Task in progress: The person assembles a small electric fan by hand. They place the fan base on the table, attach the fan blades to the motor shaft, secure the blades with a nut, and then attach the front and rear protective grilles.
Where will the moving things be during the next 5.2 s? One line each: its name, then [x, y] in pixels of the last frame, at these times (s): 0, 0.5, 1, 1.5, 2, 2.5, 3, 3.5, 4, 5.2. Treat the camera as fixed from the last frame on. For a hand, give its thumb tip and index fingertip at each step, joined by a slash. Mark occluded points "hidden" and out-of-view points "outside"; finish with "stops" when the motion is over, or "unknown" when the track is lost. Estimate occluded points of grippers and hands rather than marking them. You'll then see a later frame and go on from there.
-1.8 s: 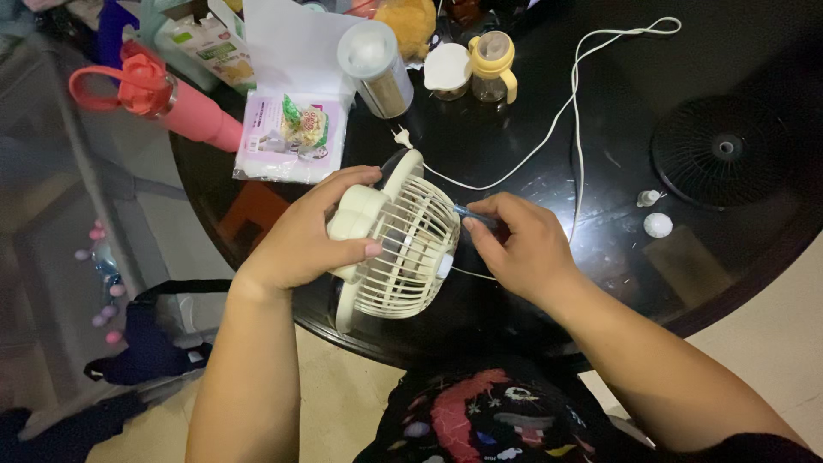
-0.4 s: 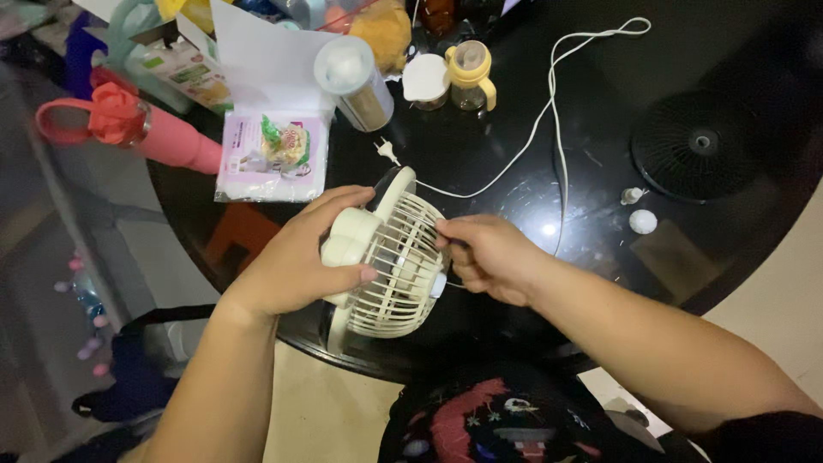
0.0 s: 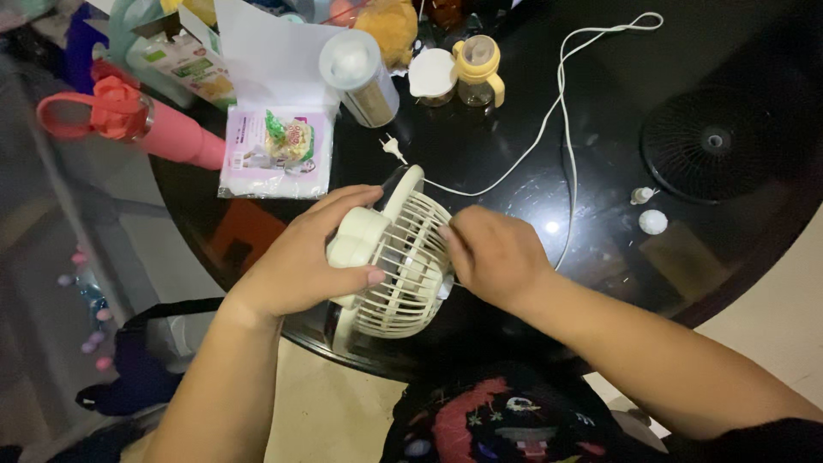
left hand: [375, 280]/[377, 198] [378, 281]/[376, 197] [377, 281]/[378, 198] [380, 280]/[378, 197] [377, 281]/[374, 198] [382, 292]/[384, 206] [379, 289]/[379, 199] [387, 287]/[384, 200] [392, 289]/[384, 206] [386, 282]/[380, 197]
right hand: [442, 234]/[459, 233] [439, 222]/[450, 225] [449, 245]/[440, 224] [440, 220]/[440, 231] [444, 248]/[436, 226] [444, 219]/[448, 225] [452, 253]/[445, 236] [445, 223]/[451, 220] [444, 216]/[447, 225] [469, 209]/[466, 197]

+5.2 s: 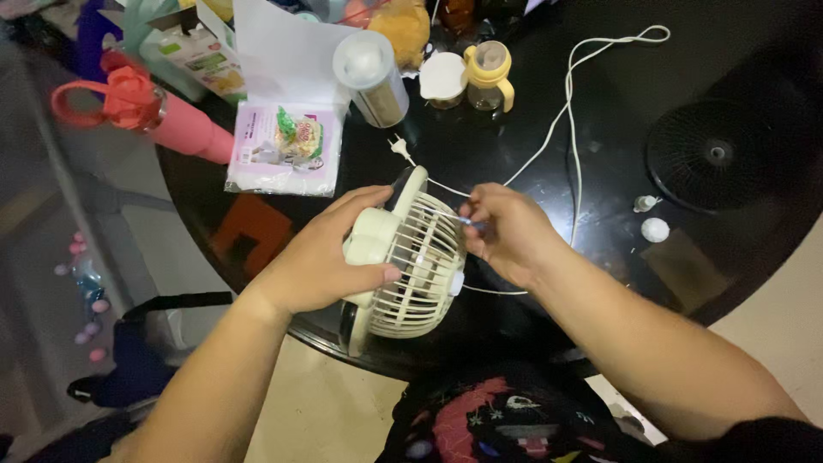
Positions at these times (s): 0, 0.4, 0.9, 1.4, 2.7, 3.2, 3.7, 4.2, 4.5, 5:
cream dog-shaped electric fan: [404, 262] [398, 258] [397, 257] [402, 261] [392, 250] [431, 249] [431, 256] [432, 235] [446, 247] [444, 254]
small blue-handled screwdriver: [463, 220] [464, 223] hidden hidden [495, 251] [535, 236] [577, 219] [568, 190] [561, 204] [635, 257]
left hand: [391, 277]/[387, 194] [386, 271]/[385, 189] [384, 272]/[382, 190] [390, 277]/[382, 194] [379, 244]/[350, 159] [404, 222]/[388, 194] [387, 296]/[347, 237] [346, 245]/[335, 231] [366, 244]/[364, 232] [365, 261]/[364, 247]
right hand: [473, 209]/[470, 198] [457, 230]/[471, 210] [454, 228]/[463, 222] [452, 211]/[468, 221] [492, 261]/[498, 289] [458, 341]/[498, 287] [528, 248]/[556, 245] [526, 218]/[545, 219] [523, 220]/[543, 220] [574, 232]/[576, 235]

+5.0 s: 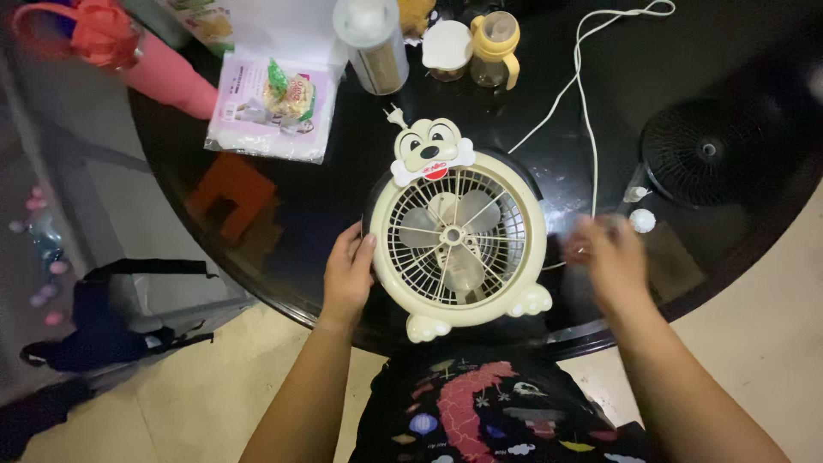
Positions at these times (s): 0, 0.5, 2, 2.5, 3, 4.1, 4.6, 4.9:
cream dog-shaped electric fan: [453, 235] [455, 238] [464, 217] [464, 218] [463, 217] [458, 211] stops
small blue-handled screwdriver: [640, 249] [688, 295] [560, 271] [559, 272] [553, 286] [552, 279] stops
left hand: [370, 238]/[366, 223] [384, 263]/[374, 242] [422, 301]/[424, 283] [419, 293]/[431, 285] [432, 310]/[431, 290] [430, 308]/[432, 287] [431, 310]/[435, 286] [394, 259]/[404, 253]
right hand: [587, 221]/[588, 224] [677, 302]/[666, 303] [542, 281]/[537, 280] [541, 281]/[538, 283] [524, 299]/[526, 274] [520, 289]/[517, 271] [524, 289]/[520, 274] [517, 292]/[516, 272]

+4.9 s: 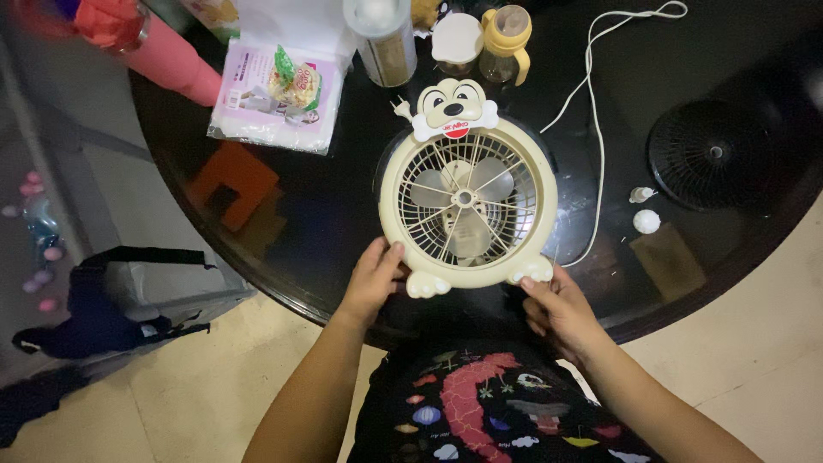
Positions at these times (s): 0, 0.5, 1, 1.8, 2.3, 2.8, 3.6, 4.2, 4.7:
cream dog-shaped electric fan: [464, 198] [465, 197] [464, 187] [458, 172] [459, 174] [460, 180] [449, 173] stops
small blue-handled screwdriver: [554, 262] [553, 259] [548, 225] [539, 220] [541, 236] [543, 252] [558, 278] [550, 284] [550, 284]
small white plastic spindle piece: [642, 194] [642, 194] [642, 194] [642, 194] [642, 194] [642, 194] [642, 194] [632, 187] [561, 180]
left hand: [399, 245]/[408, 240] [403, 239]/[410, 244] [402, 222]/[409, 226] [432, 250]/[441, 251] [436, 249]/[438, 244] [438, 265]/[436, 254] [450, 302]/[444, 279] [383, 231]/[365, 208] [402, 244]/[392, 226]
right hand: [522, 279]/[520, 260] [522, 279]/[520, 260] [525, 231]/[522, 230] [512, 229]/[517, 217] [513, 246]/[502, 248] [517, 243]/[511, 237] [565, 275]/[571, 261] [635, 195]/[642, 184] [569, 193]/[568, 168]

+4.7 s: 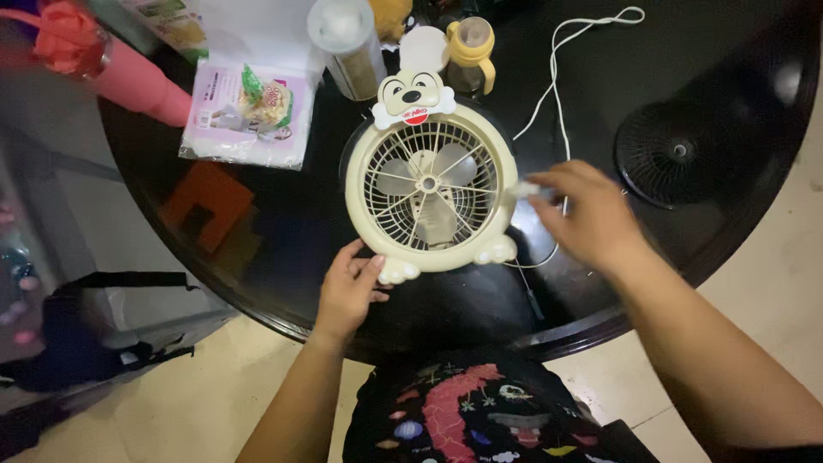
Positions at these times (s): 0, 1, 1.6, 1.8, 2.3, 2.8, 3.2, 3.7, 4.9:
cream dog-shaped electric fan: [428, 185] [424, 193] [422, 194] [426, 195] [424, 198] [424, 198] [424, 198] [429, 202] [430, 203]
small white plastic spindle piece: [526, 190] [419, 192] [424, 195] [424, 195] [424, 195] [424, 195] [424, 195] [430, 198] [430, 199]
tiny metal screw: hidden hidden hidden hidden [582, 267] [541, 246] [501, 227] [441, 197] hidden
left hand: [379, 258]/[370, 241] [389, 271]/[374, 246] [380, 271]/[373, 248] [377, 264]/[372, 247] [363, 261]/[348, 239] [337, 259]/[314, 239] [381, 239]/[363, 206] [428, 212]/[420, 190] [426, 211]/[421, 195]
right hand: [532, 202]/[530, 179] [419, 200]/[413, 187] [513, 183]/[508, 174] [610, 227]/[616, 229] [583, 275]/[586, 270] [607, 250]/[598, 248] [518, 215]/[516, 210] [453, 201]/[454, 196] [436, 198]/[436, 195]

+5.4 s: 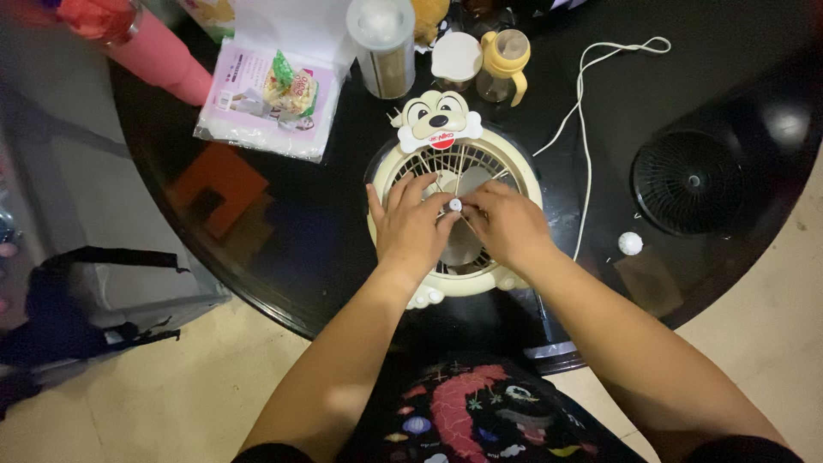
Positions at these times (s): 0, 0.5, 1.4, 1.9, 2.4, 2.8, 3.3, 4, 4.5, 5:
small blue-handled screwdriver: [544, 316] [544, 316] [591, 252] [509, 206] [501, 206] [501, 202] [486, 193] [474, 191] stops
left hand: [456, 218]/[452, 200] [454, 218]/[450, 200] [460, 221]/[454, 198] [456, 219]/[453, 198] [457, 219]/[453, 199] [458, 219]/[453, 200] [449, 224]/[453, 202] [445, 227]/[451, 202] stops
right hand: [467, 210]/[463, 201] [558, 224]/[557, 214] [599, 268]/[606, 254] [515, 209]/[518, 199] [505, 208]/[508, 199] [505, 200]/[508, 192] [484, 193]/[494, 182] [476, 194]/[465, 167] [480, 194]/[463, 158] [476, 197]/[462, 161]

